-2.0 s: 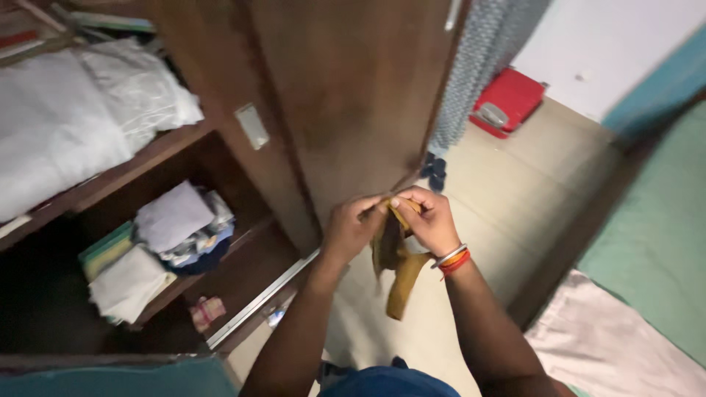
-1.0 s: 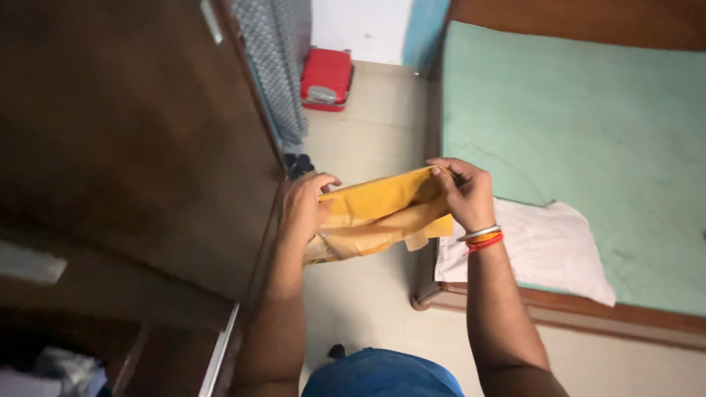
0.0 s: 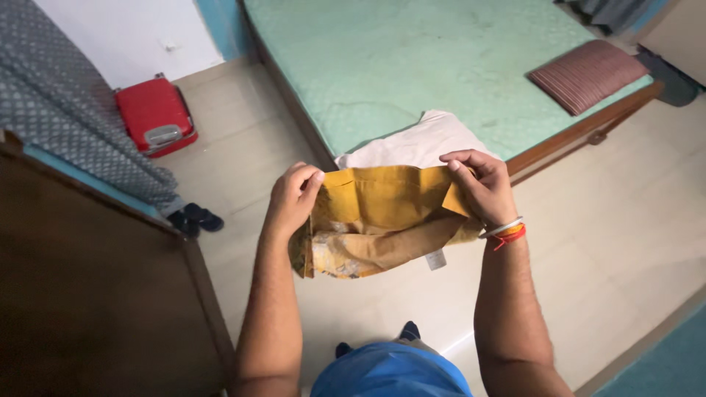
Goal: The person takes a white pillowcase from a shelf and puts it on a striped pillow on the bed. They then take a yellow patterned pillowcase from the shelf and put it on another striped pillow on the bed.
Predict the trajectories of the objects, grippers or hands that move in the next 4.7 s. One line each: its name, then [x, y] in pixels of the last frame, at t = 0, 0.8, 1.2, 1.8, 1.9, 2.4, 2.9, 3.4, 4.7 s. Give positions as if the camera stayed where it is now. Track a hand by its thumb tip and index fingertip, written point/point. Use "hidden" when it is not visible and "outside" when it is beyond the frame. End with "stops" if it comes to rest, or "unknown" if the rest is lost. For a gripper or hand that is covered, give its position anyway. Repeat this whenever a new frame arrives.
yellow patterned pillowcase: [386, 217] [481, 265] [538, 252] [608, 232] [612, 225] [635, 211] [662, 197] outside outside
left hand: [320, 172]/[317, 172] [492, 210]/[493, 202] [567, 203]/[560, 189] [545, 158]/[560, 149] [561, 149]/[578, 143] [592, 105]/[598, 104] [628, 94]/[624, 100] outside outside
right hand: [452, 162]/[445, 160] [513, 182]/[512, 163] [587, 213]/[589, 201] outside outside outside outside outside outside

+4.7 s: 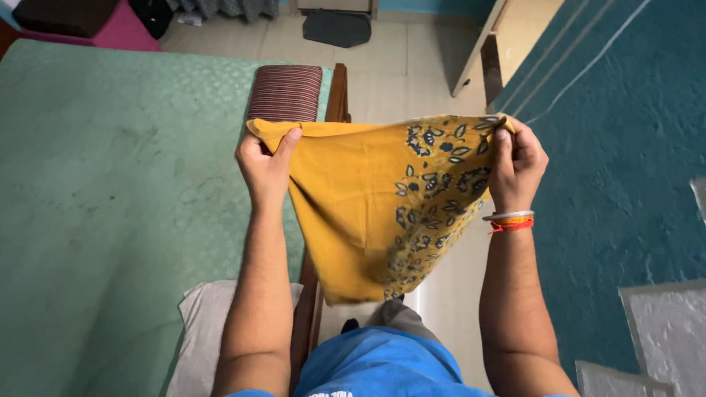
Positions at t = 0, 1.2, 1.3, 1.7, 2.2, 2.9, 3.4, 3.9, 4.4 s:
yellow patterned pillowcase: [375, 198] [416, 60] [415, 51] [360, 16] outside [335, 3] [291, 19] [322, 28] [284, 19]
left hand: [297, 129]/[285, 126] [384, 16]/outside [375, 1]/outside outside outside outside outside [293, 5]/outside outside
right hand: [504, 129]/[500, 119] [379, 22]/[373, 21] [381, 18]/[375, 16] [391, 29]/[386, 25] outside [348, 8]/[341, 9] [317, 18]/[314, 23] [297, 7]/[287, 7] outside

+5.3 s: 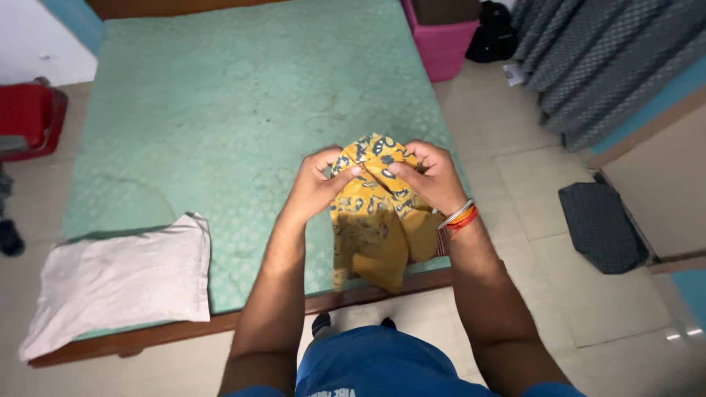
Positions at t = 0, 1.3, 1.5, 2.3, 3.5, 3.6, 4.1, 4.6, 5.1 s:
yellow patterned pillowcase: [378, 207] [340, 186] [344, 181] [340, 200] [372, 174] [376, 173] [417, 172] [466, 121] [436, 131]
left hand: [359, 169]/[356, 167] [245, 139]/[234, 147] [241, 145]/[237, 144] [251, 207]/[244, 208] [287, 200]/[294, 196] [294, 200]/[300, 196] [338, 178]/[326, 176] [438, 142]/[414, 121] [415, 140]/[386, 134]
right hand: [389, 171]/[390, 163] [441, 125]/[438, 125] [432, 118]/[432, 110] [401, 117]/[399, 121] [402, 100]/[395, 97] [404, 106]/[395, 104] [408, 111]/[403, 117] [439, 95]/[426, 95] [440, 76]/[426, 60]

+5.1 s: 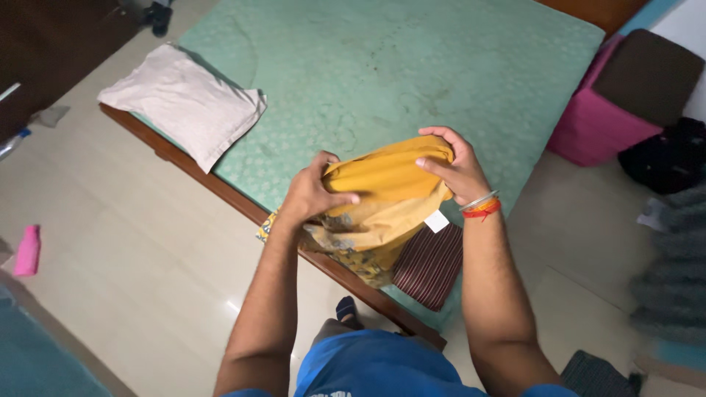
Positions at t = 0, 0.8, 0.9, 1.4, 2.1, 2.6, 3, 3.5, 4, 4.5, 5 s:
yellow patterned pillowcase: [375, 204] [370, 214] [366, 218] [326, 200] [262, 138] [255, 149] [288, 183] [275, 165] [269, 161] [268, 159] [269, 166]
left hand: [350, 194]/[335, 167] [326, 216]/[306, 201] [320, 217]/[307, 206] [259, 197]/[249, 184] [194, 146]/[177, 123] [209, 173]/[195, 157] [277, 231]/[270, 230] [244, 193]/[246, 186] [246, 217]/[242, 200] [228, 213]/[211, 208] [232, 213]/[232, 211]
right hand: [420, 160]/[421, 135] [415, 182]/[411, 163] [418, 179]/[413, 163] [377, 152]/[373, 140] [315, 97]/[306, 82] [300, 124]/[292, 114] [346, 182]/[345, 184] [325, 149]/[317, 150] [321, 162]/[320, 145] [327, 157]/[326, 149] [324, 158]/[321, 154]

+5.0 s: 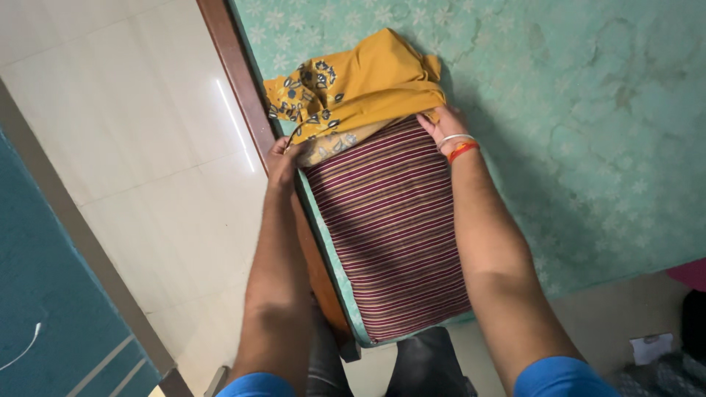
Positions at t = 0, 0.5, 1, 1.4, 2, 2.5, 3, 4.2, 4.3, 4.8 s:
yellow patterned pillowcase: [359, 94] [354, 97] [355, 98] [356, 102] [365, 112] [362, 116] [366, 120] stops
maroon striped pillow: [388, 229] [388, 229] [388, 229] [390, 228] [392, 225] [398, 230] [400, 236] [402, 235] [404, 239] [415, 242]
left hand: [297, 142]/[298, 137] [286, 137]/[294, 131] [311, 147]/[291, 154] [308, 162]/[300, 154] [302, 173]/[300, 167] [332, 182]/[314, 176] [347, 182]/[318, 157] [326, 208]/[329, 199] [327, 212]/[330, 200] [350, 230]/[342, 218]
right hand: [432, 108]/[429, 98] [428, 108]/[426, 108] [432, 109]/[435, 120] [435, 123]/[439, 108] [444, 132]/[442, 125] [450, 145]/[442, 145] [437, 141]/[443, 143] [456, 173]/[452, 151] [460, 181]/[452, 153] [463, 185]/[461, 171]

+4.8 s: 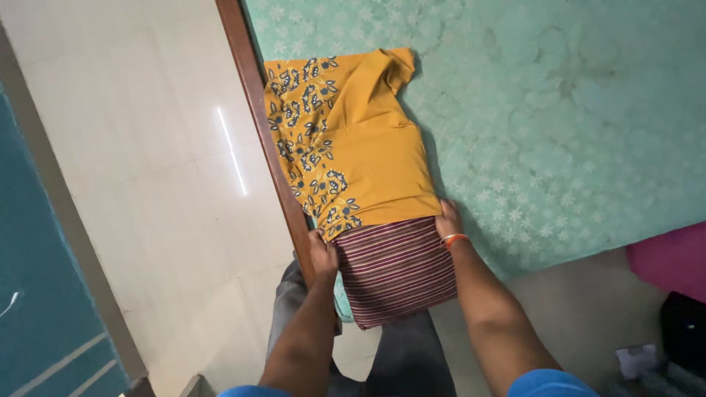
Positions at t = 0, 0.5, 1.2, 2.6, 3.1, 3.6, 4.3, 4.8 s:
yellow patterned pillowcase: [351, 143] [355, 156] [390, 157] [377, 224] [404, 236] [412, 268] [399, 281] [400, 273]
maroon striped pillow: [392, 256] [407, 258] [415, 255] [413, 272] hidden hidden hidden hidden
left hand: [328, 242]/[322, 230] [335, 213]/[321, 211] [298, 197]/[302, 188] [219, 167]/[219, 151] [259, 149]/[266, 163] [335, 241]/[333, 201] [328, 232]/[329, 217] [359, 256]/[335, 218]
right hand: [437, 205]/[436, 192] [432, 192]/[434, 194] [479, 174]/[464, 174] [571, 130]/[563, 134] [620, 142]/[600, 158] [588, 165]/[573, 175] [478, 252]/[484, 203] [469, 240]/[481, 213]

